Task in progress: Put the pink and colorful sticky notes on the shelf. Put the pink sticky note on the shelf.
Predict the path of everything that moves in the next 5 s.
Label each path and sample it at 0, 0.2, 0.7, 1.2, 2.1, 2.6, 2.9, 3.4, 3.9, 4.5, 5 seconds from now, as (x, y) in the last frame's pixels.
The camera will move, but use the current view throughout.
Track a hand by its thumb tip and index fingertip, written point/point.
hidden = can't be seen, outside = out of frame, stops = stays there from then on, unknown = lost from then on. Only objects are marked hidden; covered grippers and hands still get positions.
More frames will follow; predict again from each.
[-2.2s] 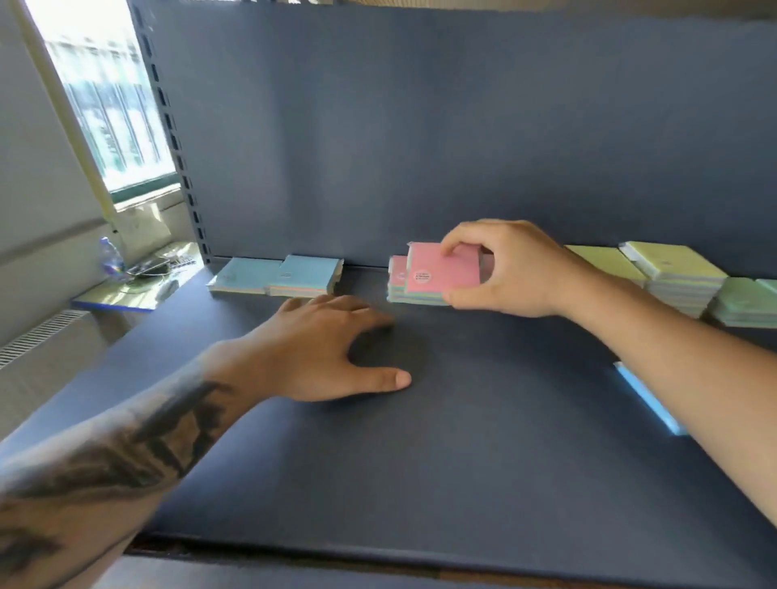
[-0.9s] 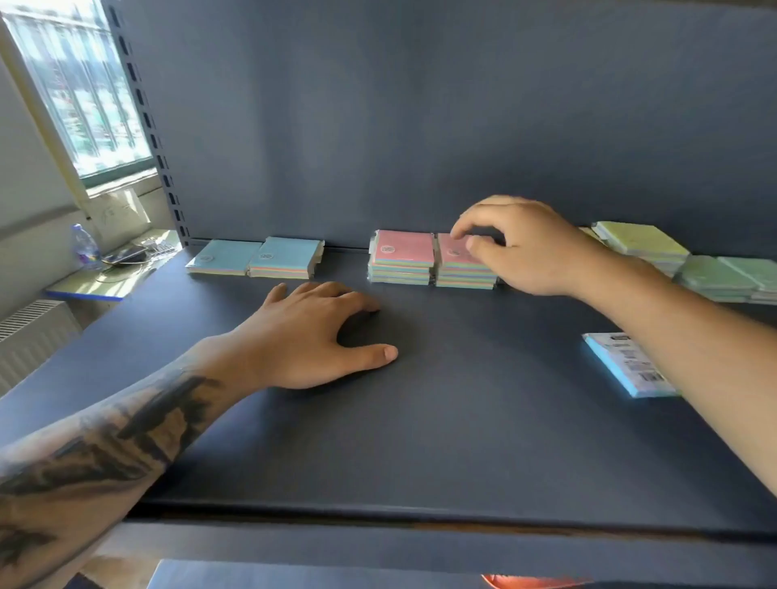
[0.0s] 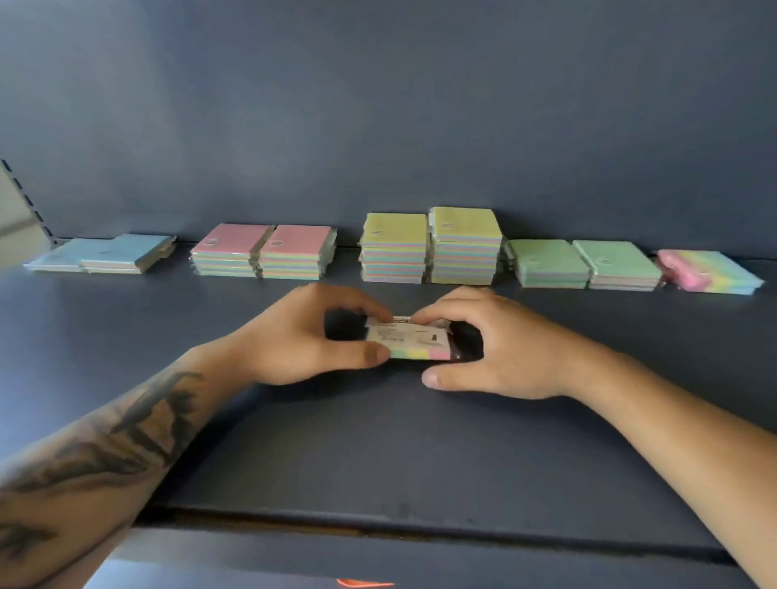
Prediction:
rainbow striped sticky note pack: (409, 340) (408, 310) (398, 307) (400, 294) (726, 292) (728, 264) (720, 263) (714, 263) stops
left hand: (387, 352)/(392, 324) (390, 295)/(356, 337) (386, 292)/(376, 295) (374, 282)/(389, 296) (668, 416)/(609, 345) (776, 371)/(686, 327) (775, 373)/(686, 322) (775, 373)/(684, 322) outside unknown
right hand: (421, 380)/(408, 329) (427, 322)/(432, 326) (422, 308)/(420, 296) (418, 328)/(439, 236) (709, 325)/(688, 277) (729, 280)/(710, 261) (724, 281)/(706, 261) (720, 279)/(705, 260) outside outside outside

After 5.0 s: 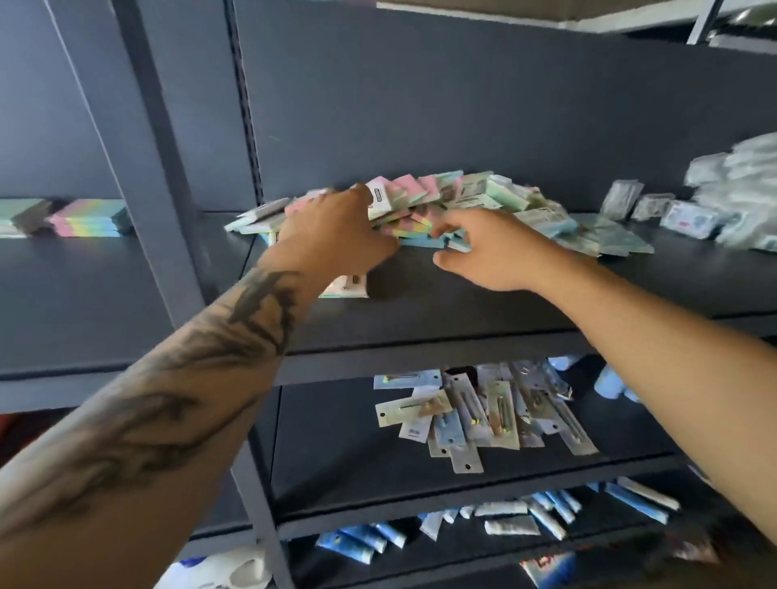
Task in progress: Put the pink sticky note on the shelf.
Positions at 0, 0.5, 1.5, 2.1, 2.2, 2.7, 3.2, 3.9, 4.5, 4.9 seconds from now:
pink sticky note pack: (375, 200) (368, 203) (337, 302) hidden hidden hidden outside outside outside outside
pink sticky note pack: (388, 189) (394, 177) (429, 253) hidden hidden hidden outside outside stops
left hand: (398, 241)/(369, 206) (372, 233)/(354, 195) (343, 362)/(302, 258) unknown
right hand: (436, 256)/(433, 237) (387, 207)/(379, 183) (417, 290)/(404, 246) outside outside unknown

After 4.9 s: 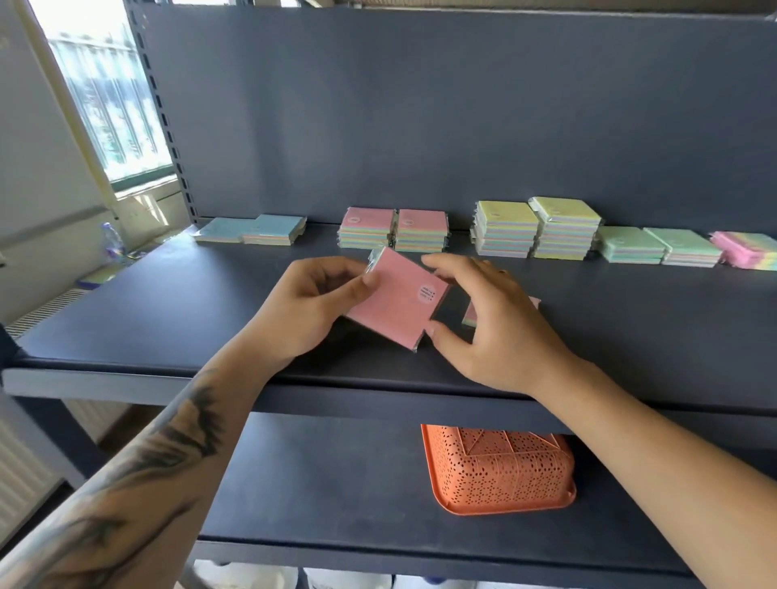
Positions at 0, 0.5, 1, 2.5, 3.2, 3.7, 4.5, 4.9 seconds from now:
pink sticky note pack: (397, 298) (393, 289) (366, 300) (421, 214) stops
pink sticky note pack: (498, 311) (498, 311) (498, 311) (498, 311) (498, 311) (513, 308) (466, 314) (451, 310)
left hand: (372, 278)/(385, 287) (374, 296)/(372, 262) (357, 269)/(366, 277) (381, 284)/(364, 268) (399, 289)/(379, 277) (502, 323)/(488, 299) (453, 335)/(448, 294) (372, 310)/(348, 264)
right hand: (428, 325)/(426, 258) (375, 346)/(421, 271) (379, 349)/(397, 287) (425, 222)/(412, 212) (446, 229)/(440, 230) (501, 278)/(522, 297) (466, 348)/(453, 302) (445, 337)/(436, 300)

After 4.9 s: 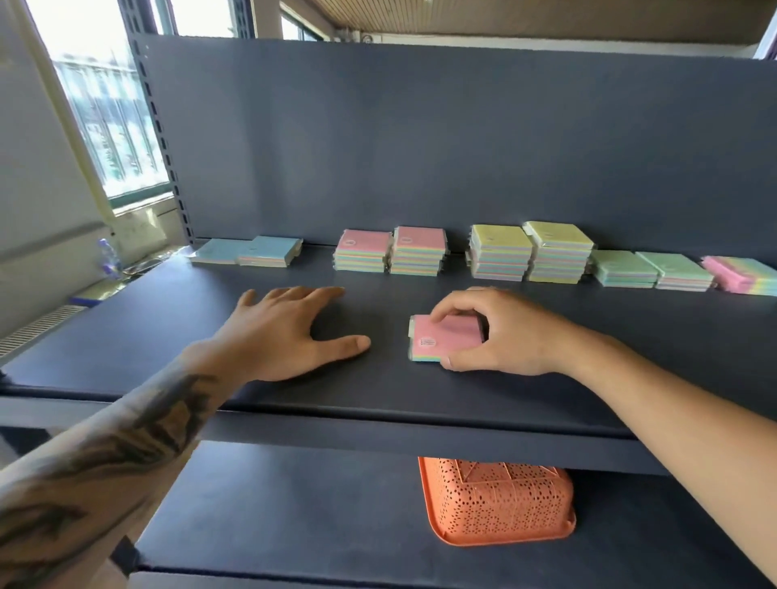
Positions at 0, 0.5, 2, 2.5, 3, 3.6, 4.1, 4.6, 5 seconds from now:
pink sticky note pack: (446, 338) (375, 230) (365, 236) stops
left hand: (366, 337)/(343, 287) (337, 332)/(322, 299) (368, 336)/(348, 308) (758, 497)/(666, 420) outside outside outside outside outside
right hand: (440, 364)/(431, 326) (369, 246)/(367, 221) (462, 326)/(461, 285) outside outside outside outside outside outside

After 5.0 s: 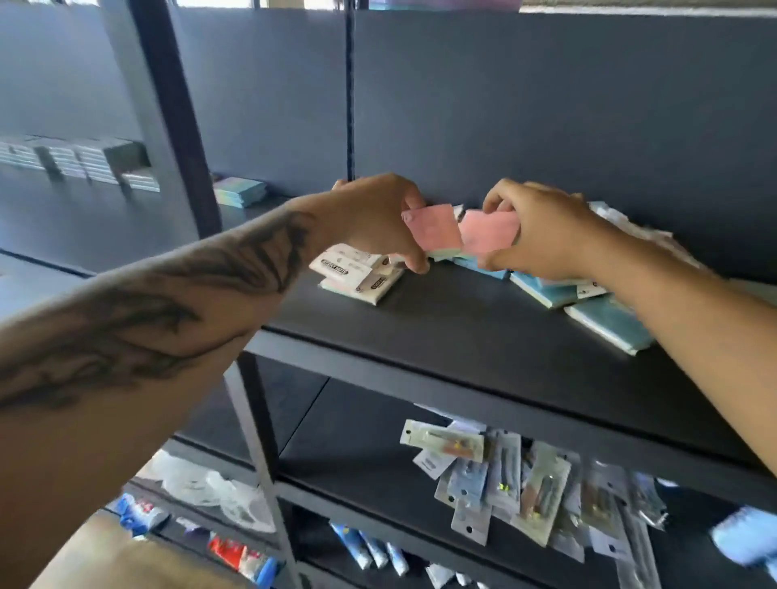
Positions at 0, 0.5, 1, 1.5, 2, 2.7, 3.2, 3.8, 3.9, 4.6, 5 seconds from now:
pink sticky note pack: (432, 228) (95, 399) outside outside outside outside outside outside (12, 129) (43, 142) (41, 141)
pink sticky note pack: (489, 232) (212, 364) outside outside outside outside stops
left hand: (429, 265)/(420, 208) (53, 484)/(79, 382) outside outside outside outside outside stops
right hand: (478, 265)/(488, 216) (182, 429)/(213, 341) outside outside outside outside outside outside outside/(4, 125) (25, 148)/(40, 142) (24, 147)/(39, 139)

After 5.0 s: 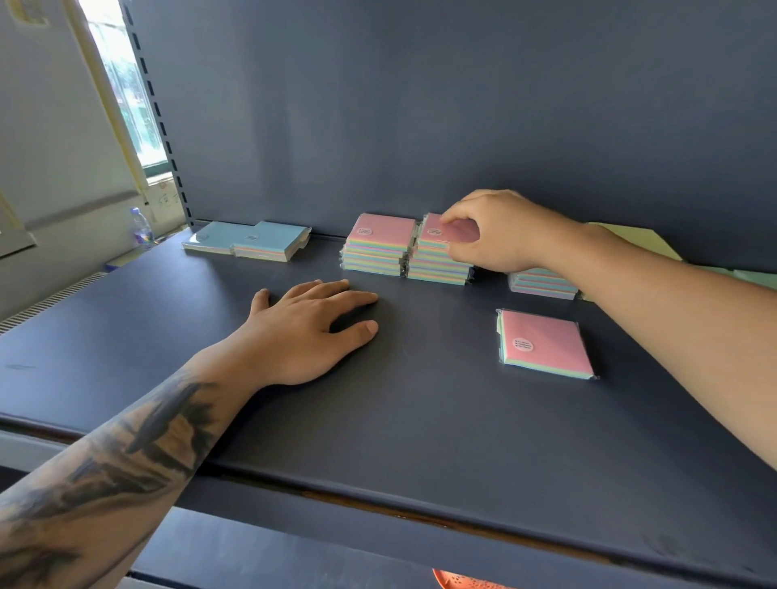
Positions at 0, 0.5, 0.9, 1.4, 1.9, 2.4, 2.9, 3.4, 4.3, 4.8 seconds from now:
pink sticky note pack: (545, 344) (545, 344) (545, 344) (541, 342) (461, 298) (372, 215) (381, 221) stops
left hand: (376, 317)/(377, 289) (375, 318)/(376, 291) (376, 318)/(374, 292) (427, 343)/(411, 311) (401, 343)/(382, 304) (378, 335)/(356, 294) (377, 333)/(355, 296) (392, 223)/(360, 202) (385, 236)/(365, 215) (390, 237)/(355, 209)
right hand: (451, 247)/(439, 225) (456, 246)/(440, 223) (495, 305)/(482, 284) (515, 367)/(497, 326) (435, 317)/(432, 282) (348, 233)/(361, 218) (368, 220)/(367, 222) (449, 201)/(451, 186) (440, 230)/(444, 230) (427, 235)/(459, 215)

